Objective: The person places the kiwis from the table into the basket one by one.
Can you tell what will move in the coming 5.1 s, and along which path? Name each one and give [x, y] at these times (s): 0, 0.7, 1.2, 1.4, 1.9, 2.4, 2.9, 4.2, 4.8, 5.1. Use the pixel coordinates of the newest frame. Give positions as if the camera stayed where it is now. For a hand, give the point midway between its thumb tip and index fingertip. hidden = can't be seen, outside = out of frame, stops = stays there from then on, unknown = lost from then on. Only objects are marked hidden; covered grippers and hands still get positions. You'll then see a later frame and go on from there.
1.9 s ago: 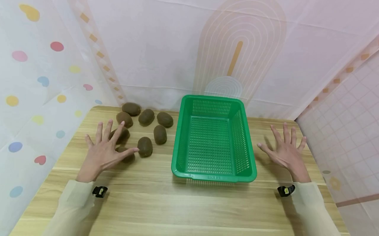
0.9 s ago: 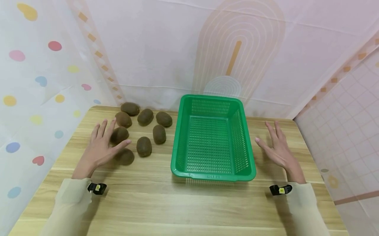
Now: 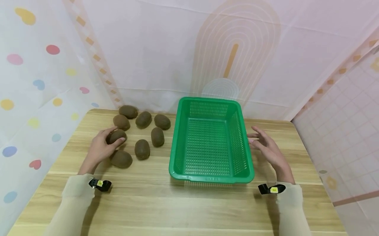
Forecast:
brown kiwi: [117, 137] [118, 138] [117, 138] [116, 138] [117, 136] [120, 133] [126, 130] [146, 123] [156, 123] [163, 123]
left hand: [113, 132] [113, 134] [111, 134] [111, 133] [113, 132] [116, 130] [121, 128] [141, 122] [152, 121] [158, 121]

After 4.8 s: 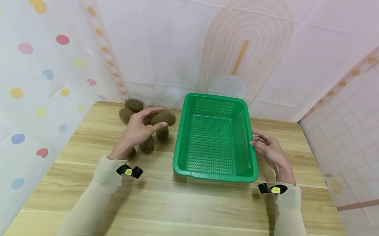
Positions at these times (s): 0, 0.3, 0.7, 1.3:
brown kiwi: [162, 119] [168, 119] [177, 119] [189, 121]
left hand: [158, 116] [163, 116] [172, 117] [183, 119]

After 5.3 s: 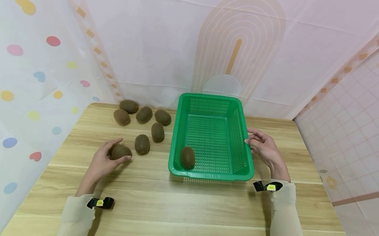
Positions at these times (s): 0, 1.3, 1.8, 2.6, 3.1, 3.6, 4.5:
brown kiwi: [121, 153] [122, 149] [125, 147] [138, 139] [147, 135] [156, 131] [172, 126]
left hand: [119, 147] [121, 146] [123, 143] [135, 136] [144, 132] [154, 129] [169, 124]

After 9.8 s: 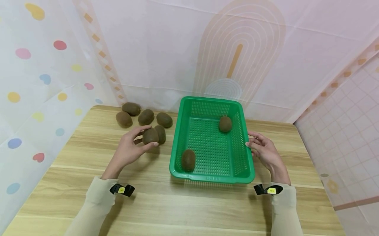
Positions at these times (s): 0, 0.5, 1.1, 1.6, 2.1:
brown kiwi: [150, 137] [155, 133] [162, 129] [171, 126] [180, 124]
left hand: [147, 135] [150, 131] [158, 125] [167, 124] [176, 123]

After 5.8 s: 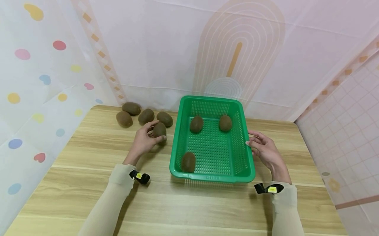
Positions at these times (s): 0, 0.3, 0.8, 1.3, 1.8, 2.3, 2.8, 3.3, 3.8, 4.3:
brown kiwi: [159, 132] [161, 131] [163, 127] [165, 124] [170, 123] [177, 123] [185, 125] [211, 132] stops
left hand: [154, 128] [155, 128] [157, 125] [159, 122] [165, 121] [172, 120] [180, 124] [181, 124] [171, 116] [164, 115]

